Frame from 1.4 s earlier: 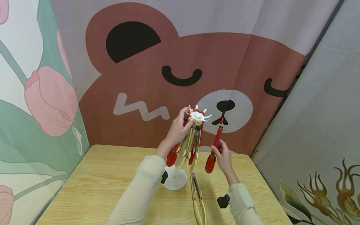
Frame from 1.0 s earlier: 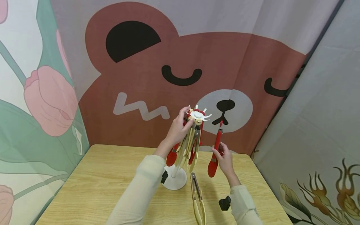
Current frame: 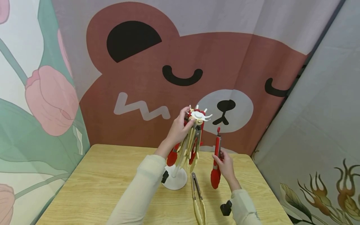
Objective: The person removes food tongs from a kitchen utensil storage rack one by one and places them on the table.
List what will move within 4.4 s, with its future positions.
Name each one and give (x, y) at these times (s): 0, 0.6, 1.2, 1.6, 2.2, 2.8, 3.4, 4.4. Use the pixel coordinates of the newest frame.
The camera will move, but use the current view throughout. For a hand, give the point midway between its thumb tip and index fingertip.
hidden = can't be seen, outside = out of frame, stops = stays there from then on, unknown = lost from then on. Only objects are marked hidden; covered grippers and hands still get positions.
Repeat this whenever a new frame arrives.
red silicone-tipped tongs: (217, 157) (217, 163) (216, 169) (217, 175) (216, 182) (214, 189) (213, 192) (211, 194)
right hand: (216, 153) (216, 157) (215, 162) (215, 167) (214, 175) (212, 183) (211, 186) (210, 188)

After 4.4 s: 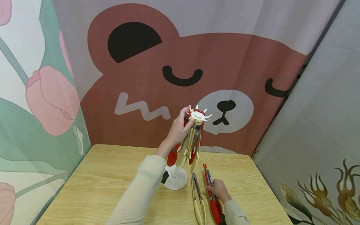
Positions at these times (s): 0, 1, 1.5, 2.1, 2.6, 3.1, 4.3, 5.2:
right hand: (210, 188) (208, 190) (208, 190) (208, 191) (208, 191) (208, 191) (210, 166) (209, 154)

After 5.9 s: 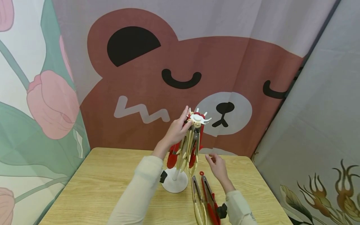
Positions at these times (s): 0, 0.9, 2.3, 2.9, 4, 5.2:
right hand: (208, 156) (209, 156) (210, 156) (209, 156) (202, 141) (200, 138)

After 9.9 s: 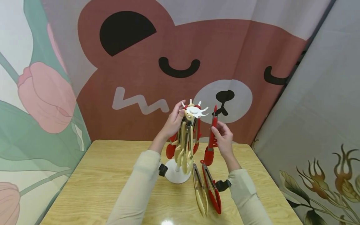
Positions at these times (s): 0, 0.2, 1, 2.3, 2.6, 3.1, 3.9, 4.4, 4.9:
red silicone-tipped tongs: (213, 135) (214, 136) (220, 144) (226, 162) (226, 163) (226, 168) (223, 172) stops
right hand: (215, 125) (217, 126) (220, 132) (223, 147) (222, 149) (221, 153) (219, 159) (219, 162) (220, 161)

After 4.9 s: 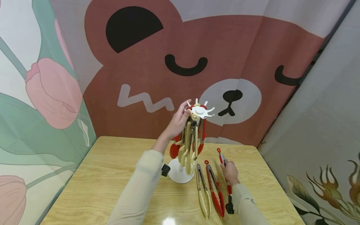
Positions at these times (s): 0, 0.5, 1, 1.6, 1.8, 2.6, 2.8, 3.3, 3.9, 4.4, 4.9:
red silicone-tipped tongs: (227, 175) (225, 178) (225, 181) (224, 182) stops
right hand: (225, 163) (223, 167) (223, 170) (222, 171) (222, 171) (222, 173) (222, 174) (222, 174) (221, 170) (220, 165) (220, 162)

